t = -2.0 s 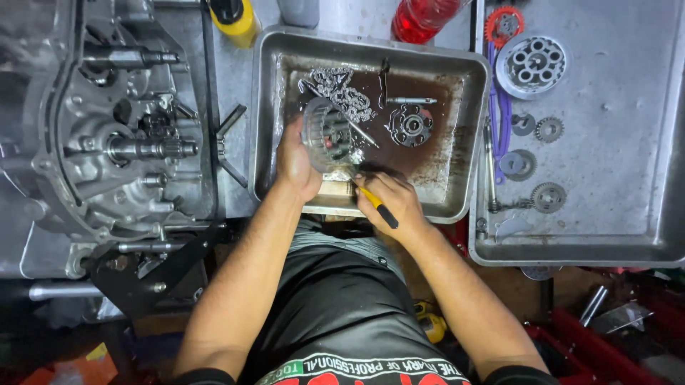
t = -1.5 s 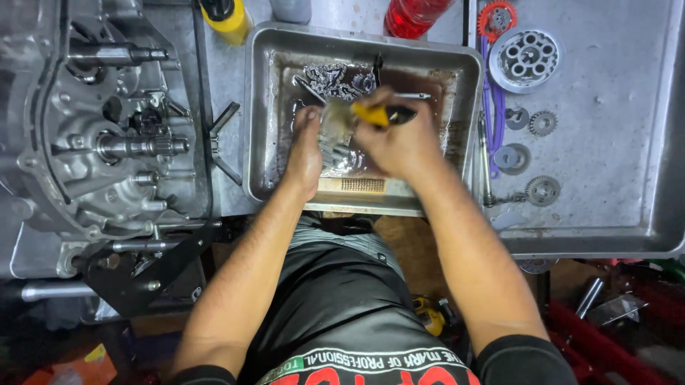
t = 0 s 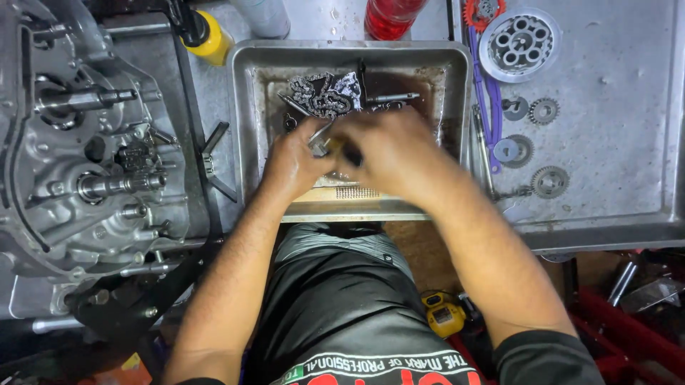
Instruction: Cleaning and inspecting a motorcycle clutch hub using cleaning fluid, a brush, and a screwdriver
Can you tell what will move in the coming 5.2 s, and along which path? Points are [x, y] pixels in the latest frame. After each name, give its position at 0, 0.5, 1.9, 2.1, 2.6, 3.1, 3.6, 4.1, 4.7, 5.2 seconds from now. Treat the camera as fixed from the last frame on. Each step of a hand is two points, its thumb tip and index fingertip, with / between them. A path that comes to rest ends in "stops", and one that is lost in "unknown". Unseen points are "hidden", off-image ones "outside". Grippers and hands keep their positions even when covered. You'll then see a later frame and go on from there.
silver ribbed clutch hub: [323, 138] [328, 145] [342, 143] [337, 146] [333, 155] [334, 151] [339, 145] [332, 149] [344, 146] [334, 147]
yellow-handled paintbrush: [340, 148] [384, 131] [393, 142] [373, 153] [366, 167] [368, 171] [369, 162] [386, 167] [350, 182] [398, 160]
left hand: [340, 153]/[333, 125] [335, 177]/[314, 133] [341, 167]/[341, 136] [348, 167]/[346, 135] [343, 179]/[338, 145] [339, 172]/[342, 140] [341, 169]/[347, 139] [335, 170]/[338, 142] [347, 168]/[351, 144] [341, 184]/[325, 133]
right hand: [332, 165]/[333, 143] [380, 145]/[373, 130] [382, 153]/[379, 139] [365, 165]/[360, 155] [359, 180]/[361, 171] [359, 182]/[367, 177] [360, 165]/[371, 167] [372, 176]/[371, 158] [352, 194]/[349, 186] [386, 169]/[390, 156]

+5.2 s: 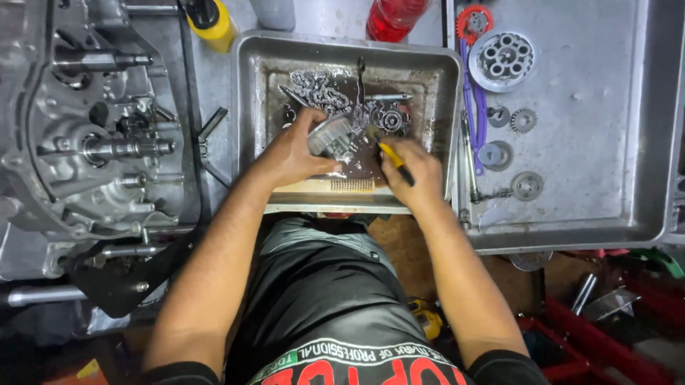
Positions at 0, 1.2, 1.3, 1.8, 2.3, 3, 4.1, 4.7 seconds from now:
silver ribbed clutch hub: [332, 137] [338, 129] [326, 132] [344, 131] [332, 134] [345, 137] [346, 134] [337, 134]
yellow-handled paintbrush: [391, 154] [386, 140] [386, 158] [351, 159] [390, 154] [347, 168] [362, 151] [390, 161]
left hand: [336, 173]/[324, 123] [339, 156]/[333, 111] [329, 160]/[315, 117] [346, 162]/[349, 128] [333, 162]/[318, 124] [344, 164]/[354, 132] [345, 158]/[358, 130] [335, 167]/[329, 125]
right hand: [379, 162]/[384, 150] [377, 151]/[376, 136] [383, 166]/[380, 153] [346, 175]/[344, 158] [383, 163]/[382, 150] [337, 178]/[343, 169] [360, 164]/[363, 158] [389, 168]/[391, 160]

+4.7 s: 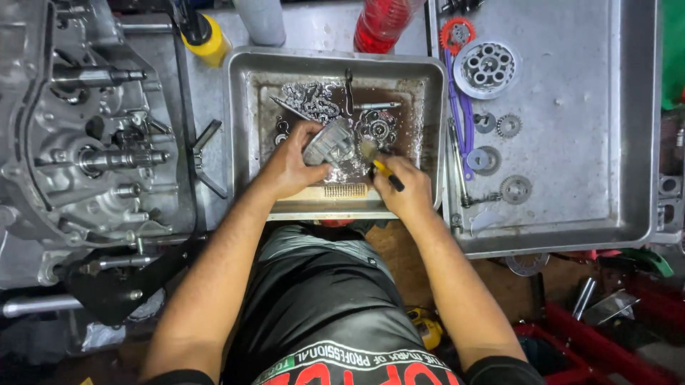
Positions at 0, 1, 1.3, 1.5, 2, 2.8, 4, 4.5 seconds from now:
silver ribbed clutch hub: [329, 142] [338, 138] [319, 145] [315, 135] [321, 139] [322, 142] [320, 136] [319, 135]
yellow-handled paintbrush: [381, 167] [351, 157] [362, 170] [340, 168] [345, 192] [347, 163] [346, 156] [347, 151]
left hand: [327, 174]/[321, 133] [338, 165]/[338, 135] [290, 116]/[306, 123] [287, 116]/[299, 123] [292, 119]/[307, 132] [296, 120]/[310, 135] [295, 116]/[309, 120] [292, 115]/[306, 118]
right hand: [380, 174]/[382, 166] [343, 171]/[348, 161] [350, 179]/[351, 169] [325, 168]/[323, 156] [339, 188]/[337, 186] [345, 175]/[342, 166] [343, 164]/[338, 154] [336, 157]/[337, 151]

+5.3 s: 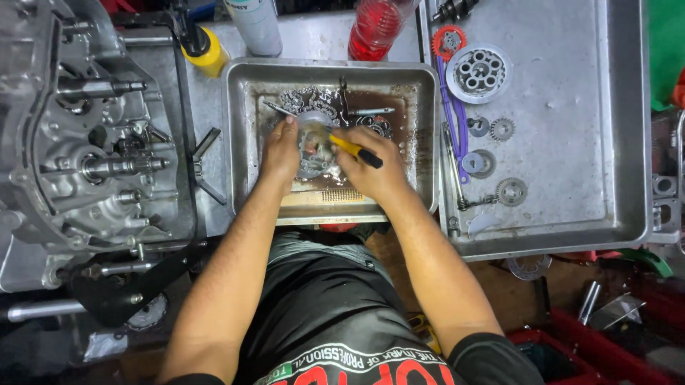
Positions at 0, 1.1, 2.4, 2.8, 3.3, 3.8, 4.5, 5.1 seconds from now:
silver ribbed clutch hub: [315, 140] [331, 140] [325, 156] [318, 161] [320, 160] [316, 157] [320, 159] hidden
yellow-handled paintbrush: [342, 143] [339, 185] [387, 174] [346, 146] [356, 142] [355, 178] [345, 183] hidden
left hand: [297, 119]/[311, 120] [309, 123]/[324, 131] [313, 175]/[302, 138] [311, 181]/[299, 134] [309, 179]/[299, 140] [305, 156]/[294, 140] [285, 145]/[296, 139] unknown
right hand: [337, 152]/[336, 145] [336, 194]/[338, 188] [382, 184]/[382, 173] [328, 155]/[327, 144] [336, 157]/[338, 145] [345, 183]/[347, 171] [338, 189]/[338, 177] [177, 318]/[179, 314]

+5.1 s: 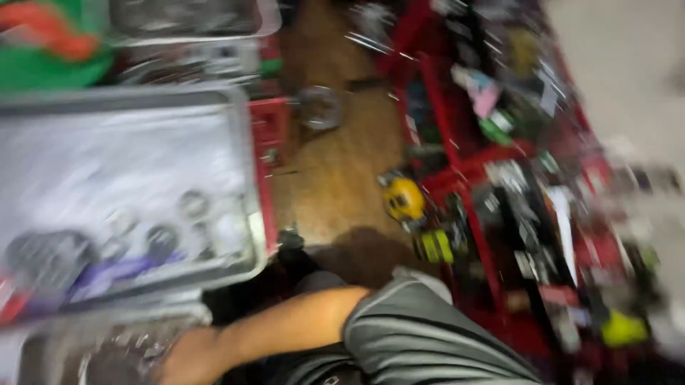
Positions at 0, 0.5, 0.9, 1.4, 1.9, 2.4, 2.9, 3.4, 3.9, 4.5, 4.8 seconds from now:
yellow-handled paintbrush: hidden hidden hidden [302, 184] [280, 195] [286, 206] [289, 195] [300, 188] [307, 185] [322, 152] [294, 154]

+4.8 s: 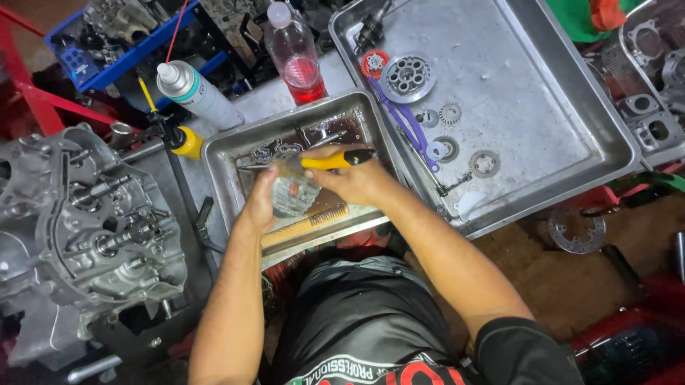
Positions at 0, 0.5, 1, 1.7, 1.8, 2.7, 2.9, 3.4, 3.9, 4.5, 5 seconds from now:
silver ribbed clutch hub: [293, 189] [289, 153] [294, 160] [293, 172] [287, 171] [268, 171] [255, 176] [245, 191] [274, 164] [287, 162] [290, 157]
yellow-handled paintbrush: [323, 163] [306, 181] [324, 154] [341, 130] [333, 124] [352, 186] [369, 194] stops
clear plastic bottle of red fluid: [294, 56] [294, 56] [294, 56] [294, 56] [294, 56] [294, 56] [294, 56] [279, 39] [366, 124] [392, 121] [392, 127]
left hand: [272, 161]/[296, 180] [270, 143]/[304, 152] [279, 157]/[301, 156] [265, 169]/[289, 176] [255, 163]/[283, 171] [228, 165]/[260, 170] [218, 173]/[247, 174] [201, 199]/[245, 162] [236, 157]/[279, 147] [248, 154]/[288, 144] [252, 149]/[292, 135]
right hand: [308, 172]/[301, 156] [293, 187]/[293, 169] [308, 160]/[308, 146] [331, 150]/[323, 129] [320, 139]/[311, 118] [351, 198]/[343, 185] [370, 184]/[358, 183] [269, 64]/[292, 21] [375, 150]/[354, 122] [394, 146]/[366, 108] [411, 150]/[343, 111]

